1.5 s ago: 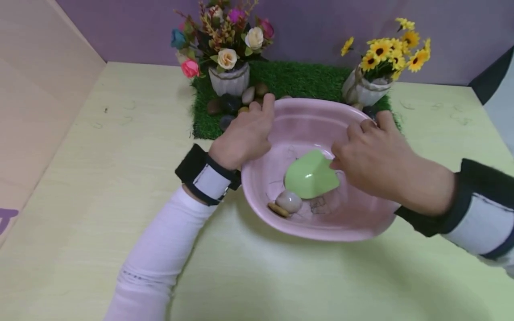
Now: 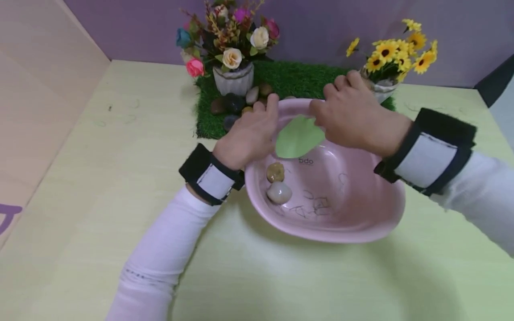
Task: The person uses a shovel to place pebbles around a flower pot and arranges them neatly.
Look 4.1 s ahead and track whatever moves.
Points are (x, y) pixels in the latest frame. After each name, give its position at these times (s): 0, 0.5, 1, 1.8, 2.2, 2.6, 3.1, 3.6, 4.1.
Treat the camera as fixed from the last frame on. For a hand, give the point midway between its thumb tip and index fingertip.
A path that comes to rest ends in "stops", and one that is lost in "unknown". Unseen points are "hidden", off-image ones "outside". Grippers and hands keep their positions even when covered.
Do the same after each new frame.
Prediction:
small green shovel: (301, 136) (296, 167) (309, 187) (307, 189) (311, 185) (316, 173) (315, 170) (320, 123) hidden
round white pebble: (279, 193) (284, 203) (306, 208) (307, 200) (315, 188) (321, 175) (320, 172) (325, 125) hidden
flat tan pebble: (275, 172) (284, 187) (288, 205) (282, 201) (287, 197) (289, 184) (288, 181) (290, 127) hidden
right hand: (319, 120) (302, 148) (312, 168) (318, 173) (324, 167) (333, 155) (331, 152) (340, 116) unknown

